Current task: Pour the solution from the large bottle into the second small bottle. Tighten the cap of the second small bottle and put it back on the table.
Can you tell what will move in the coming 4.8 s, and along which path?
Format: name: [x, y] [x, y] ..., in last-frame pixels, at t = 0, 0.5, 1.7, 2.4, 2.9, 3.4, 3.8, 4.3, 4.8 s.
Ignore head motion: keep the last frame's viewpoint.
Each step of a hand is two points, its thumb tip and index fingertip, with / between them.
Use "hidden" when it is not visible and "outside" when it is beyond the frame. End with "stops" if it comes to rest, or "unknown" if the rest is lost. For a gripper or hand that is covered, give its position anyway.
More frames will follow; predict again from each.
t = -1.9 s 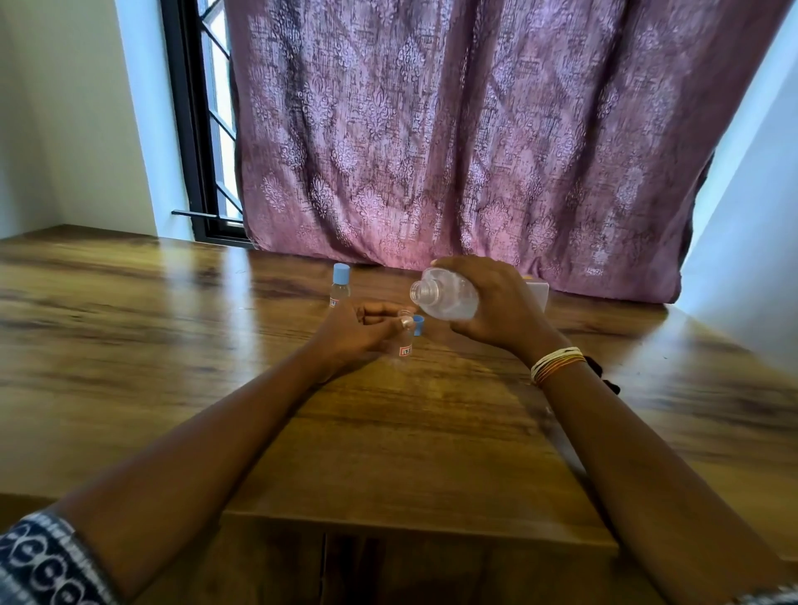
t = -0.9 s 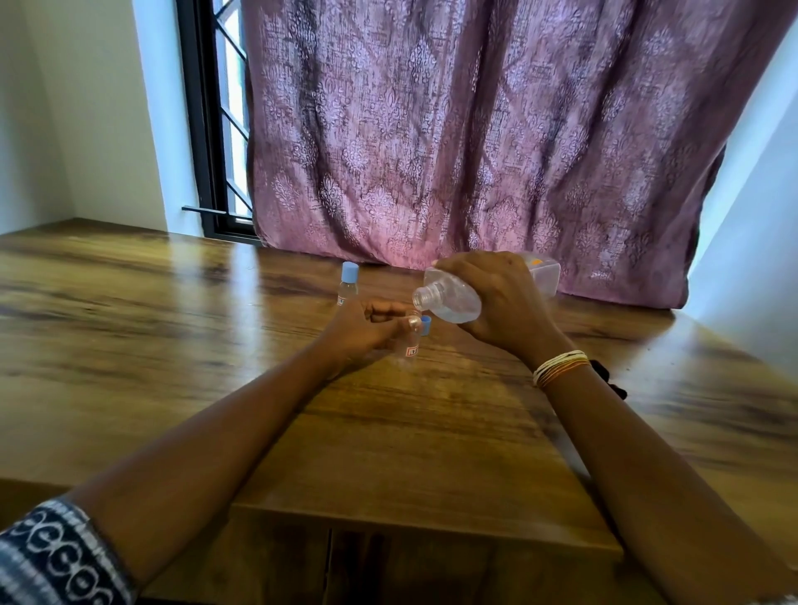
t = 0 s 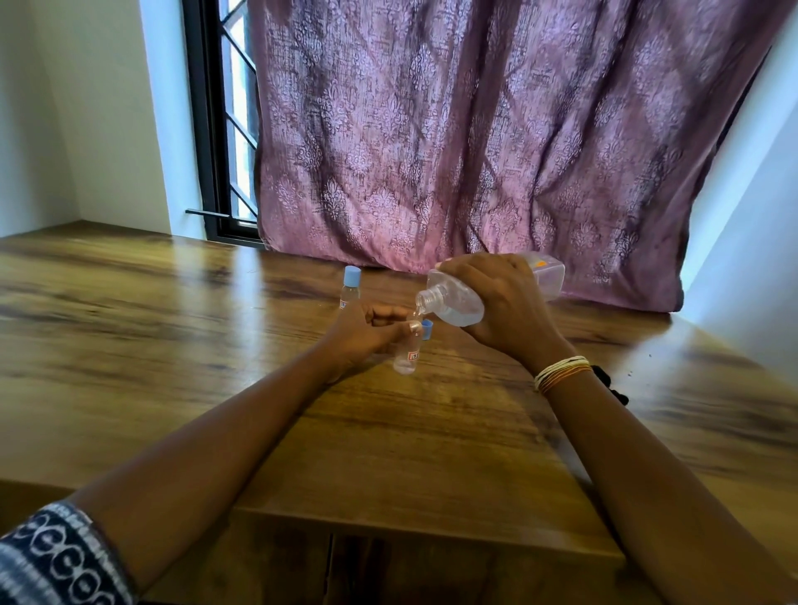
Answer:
large clear contact lens solution bottle: [491, 289] [493, 289] [491, 290] [491, 290] [490, 291] [471, 284] [509, 295] [509, 295] [508, 288]
right hand: [448, 309]/[443, 270] [449, 308]/[444, 268] [447, 309]/[444, 268] [448, 309]/[443, 268] [445, 312]/[442, 269] [445, 312]/[459, 253] [489, 279]/[529, 244] [491, 303]/[504, 267] [493, 332]/[500, 297]

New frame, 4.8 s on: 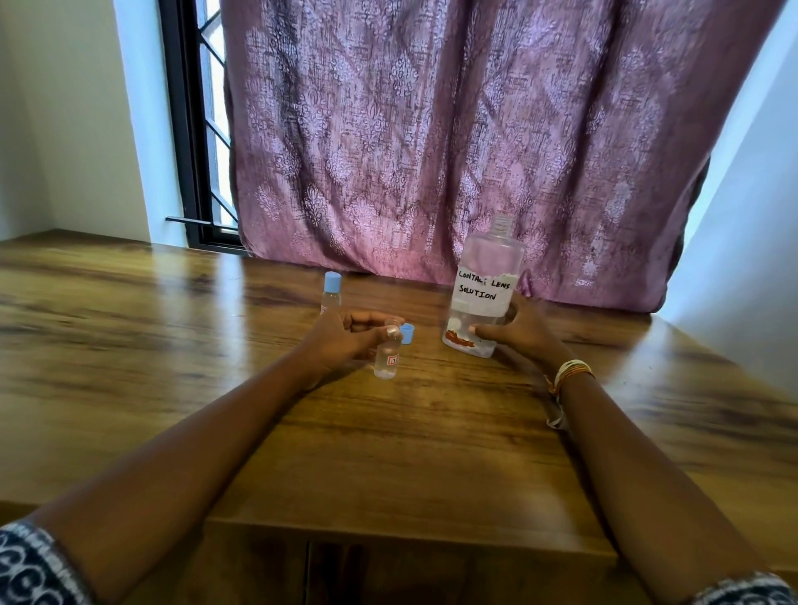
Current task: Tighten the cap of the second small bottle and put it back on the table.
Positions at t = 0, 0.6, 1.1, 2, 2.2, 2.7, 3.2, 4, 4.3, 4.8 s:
small light blue cap: [407, 333] [407, 333] [419, 348] [397, 305] [395, 310] [394, 316] [395, 318] [395, 319] [395, 319] [385, 316]
left hand: [393, 334]/[399, 323] [395, 336]/[403, 325] [392, 336]/[400, 327] [392, 342]/[399, 327] [392, 352]/[394, 332] [393, 351]/[394, 344] [393, 350]/[396, 339] [394, 353]/[398, 343] [393, 353]/[396, 343] [386, 348]/[388, 329]
right hand: [472, 334]/[479, 300] [438, 354]/[453, 348] [424, 349]/[416, 350] [391, 320]/[399, 306] [398, 319]/[403, 306] [377, 329]/[391, 306] [382, 335]/[390, 289] [385, 336]/[385, 306] [394, 330]/[384, 306] [380, 359]/[380, 317]

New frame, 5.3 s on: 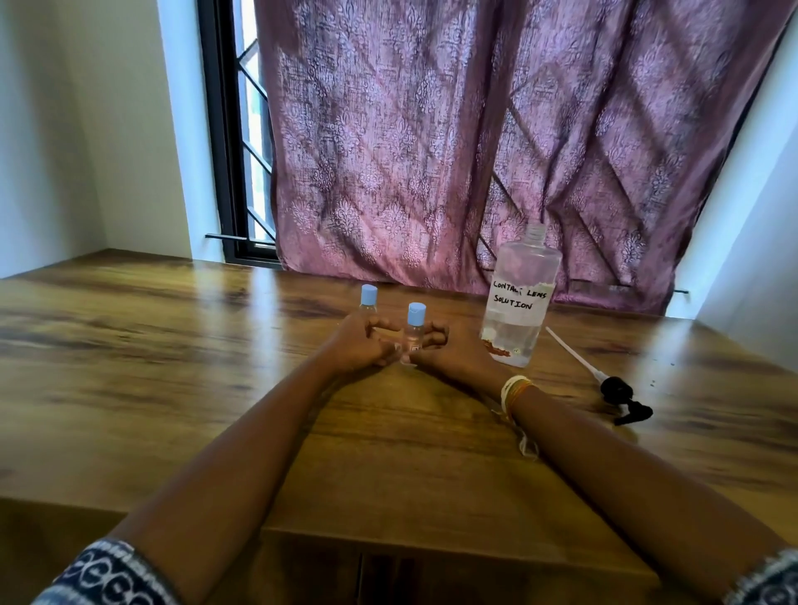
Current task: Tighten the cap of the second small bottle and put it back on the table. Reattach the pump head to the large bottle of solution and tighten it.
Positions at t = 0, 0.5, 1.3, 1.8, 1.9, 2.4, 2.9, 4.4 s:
large clear contact lens solution bottle: [520, 298] [520, 298] [525, 301] [526, 301] [526, 301] [479, 318] [458, 323] [460, 326]
small clear bottle: [411, 344] [397, 328] stops
small light blue cap: [416, 313] [400, 297] stops
black pump head with white tube: [616, 390] [616, 390] [620, 402] [607, 344] [614, 323] [633, 200] outside outside
left hand: [392, 351]/[399, 334] [383, 349]/[398, 350] [546, 293]/[497, 250] [538, 274]/[514, 256] [541, 274]/[518, 260] [504, 278]/[467, 261] [481, 293]/[455, 253] [484, 296]/[458, 254]
right hand: [401, 360]/[408, 334] [397, 353]/[404, 328] [588, 391]/[597, 392] [578, 341]/[589, 343] [583, 320]/[593, 317] [589, 197]/[612, 186] [586, 26]/[594, 18] [518, 29]/[526, 21]

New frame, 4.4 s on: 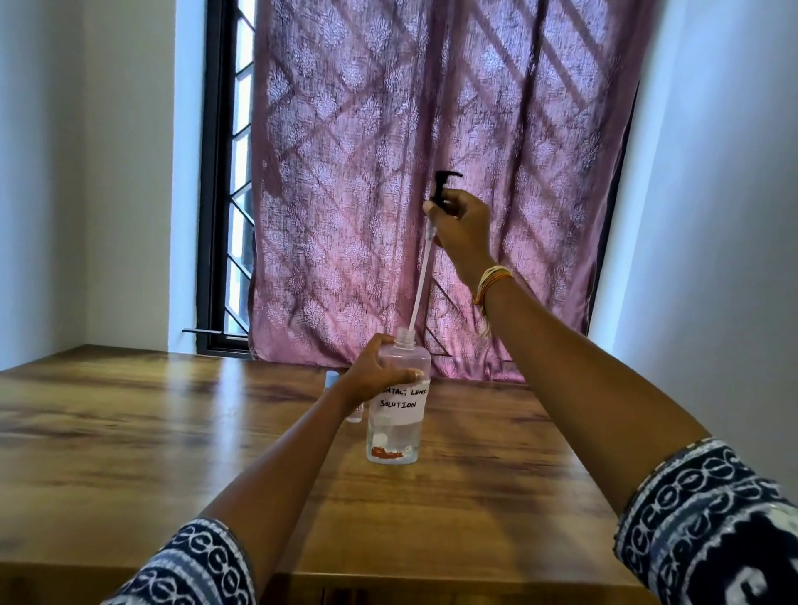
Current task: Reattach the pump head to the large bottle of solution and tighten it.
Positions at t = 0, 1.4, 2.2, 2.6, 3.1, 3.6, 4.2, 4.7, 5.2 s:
black pump head with white tube: [440, 201] [406, 326] [411, 330] stops
left hand: [417, 377]/[399, 346] [421, 373]/[399, 346] [415, 364]/[404, 348] [417, 365]/[404, 348] [419, 366]/[406, 348] [422, 366]/[408, 347] [423, 366]/[406, 345] [415, 381]/[402, 343] [346, 416]/[341, 407]
right hand: [425, 212]/[430, 207] [405, 330]/[397, 317] [410, 332]/[410, 317] [410, 335]/[403, 321] [418, 329]/[402, 319] [405, 333]/[405, 319] [400, 332]/[412, 327] [408, 355]/[413, 334] [398, 450]/[408, 408]

